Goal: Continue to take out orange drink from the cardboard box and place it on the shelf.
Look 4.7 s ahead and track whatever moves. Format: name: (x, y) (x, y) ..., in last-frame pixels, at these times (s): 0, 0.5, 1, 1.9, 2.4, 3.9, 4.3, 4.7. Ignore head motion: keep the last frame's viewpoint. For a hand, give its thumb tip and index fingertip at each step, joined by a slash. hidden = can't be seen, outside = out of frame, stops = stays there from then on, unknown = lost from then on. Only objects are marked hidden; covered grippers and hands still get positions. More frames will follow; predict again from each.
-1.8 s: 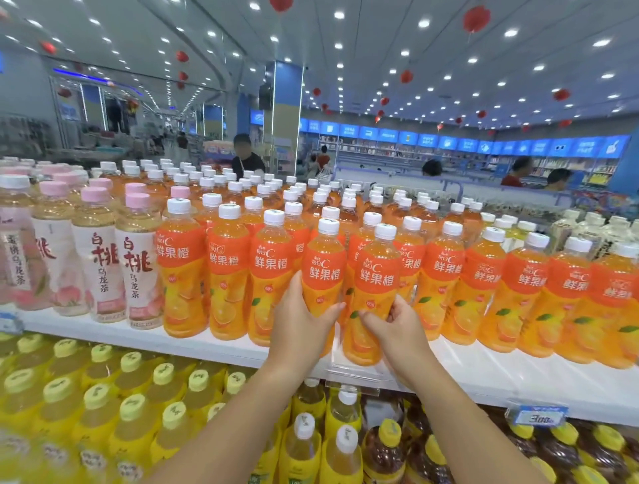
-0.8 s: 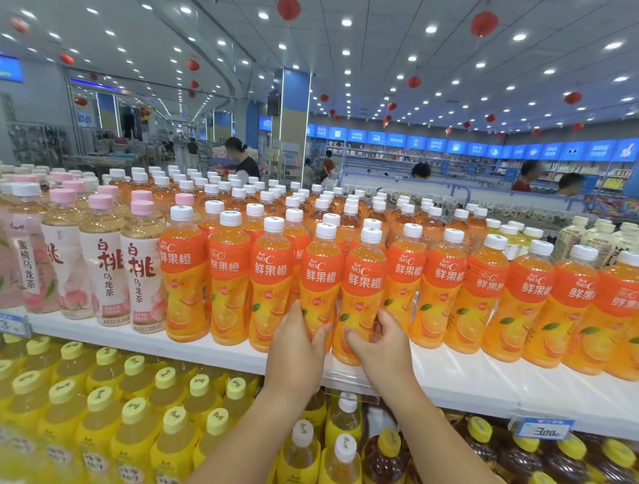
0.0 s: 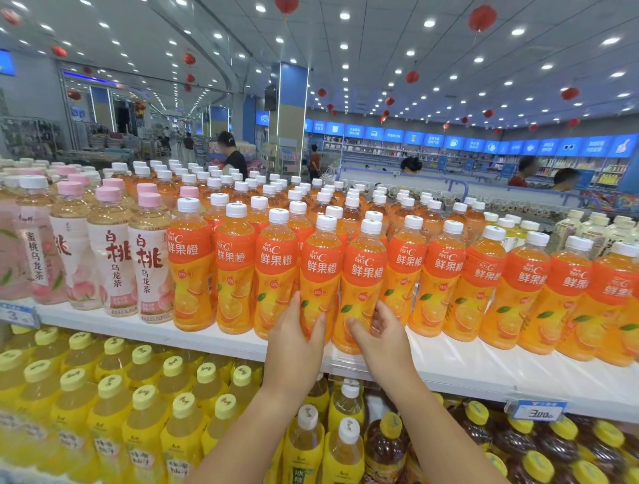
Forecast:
left hand: (324, 308)/(307, 284) (319, 314)/(297, 293) (324, 329)/(303, 306) outside unknown
right hand: (348, 317)/(354, 296) (354, 318)/(362, 298) (365, 330)/(375, 313) outside unknown

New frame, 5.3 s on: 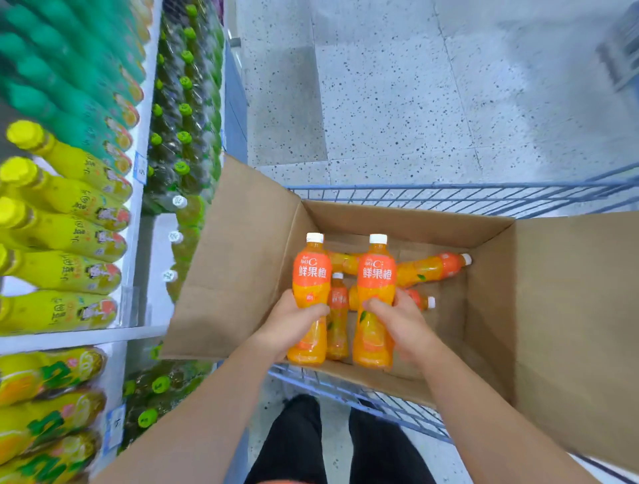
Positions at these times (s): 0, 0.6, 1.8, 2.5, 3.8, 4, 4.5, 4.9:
orange drink bottle: (310, 299) (195, 252) hidden hidden hidden hidden hidden hidden
orange drink bottle: (375, 301) (301, 234) hidden hidden hidden hidden hidden hidden
left hand: (331, 310)/(323, 304) (231, 274)/(222, 256) unknown
right hand: (362, 304)/(366, 293) (276, 248)/(281, 222) unknown

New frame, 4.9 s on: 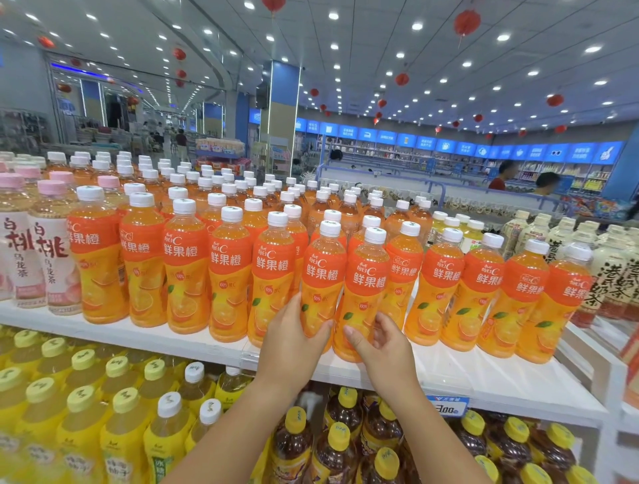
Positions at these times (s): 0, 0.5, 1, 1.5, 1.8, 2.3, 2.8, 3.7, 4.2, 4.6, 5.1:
left hand: (334, 317)/(320, 295) (330, 316)/(321, 295) (320, 315)/(307, 291) (347, 363)/(331, 333) (434, 433)/(417, 395) outside unknown
right hand: (346, 328)/(355, 310) (346, 322)/(354, 308) (359, 320)/(373, 307) (393, 362)/(409, 344) (493, 444)/(502, 417) unknown

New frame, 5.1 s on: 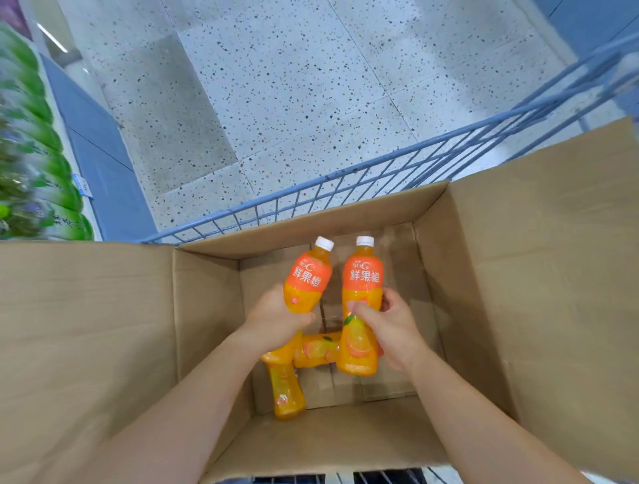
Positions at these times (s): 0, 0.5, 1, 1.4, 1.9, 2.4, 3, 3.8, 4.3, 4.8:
orange drink bottle: (301, 297) (246, 349) hidden hidden hidden hidden hidden hidden hidden hidden
orange drink bottle: (361, 306) (380, 341) hidden hidden hidden hidden hidden hidden hidden hidden
left hand: (317, 321)/(299, 305) (289, 367)/(264, 335) unknown
right hand: (348, 307)/(360, 295) (355, 343)/(374, 313) unknown

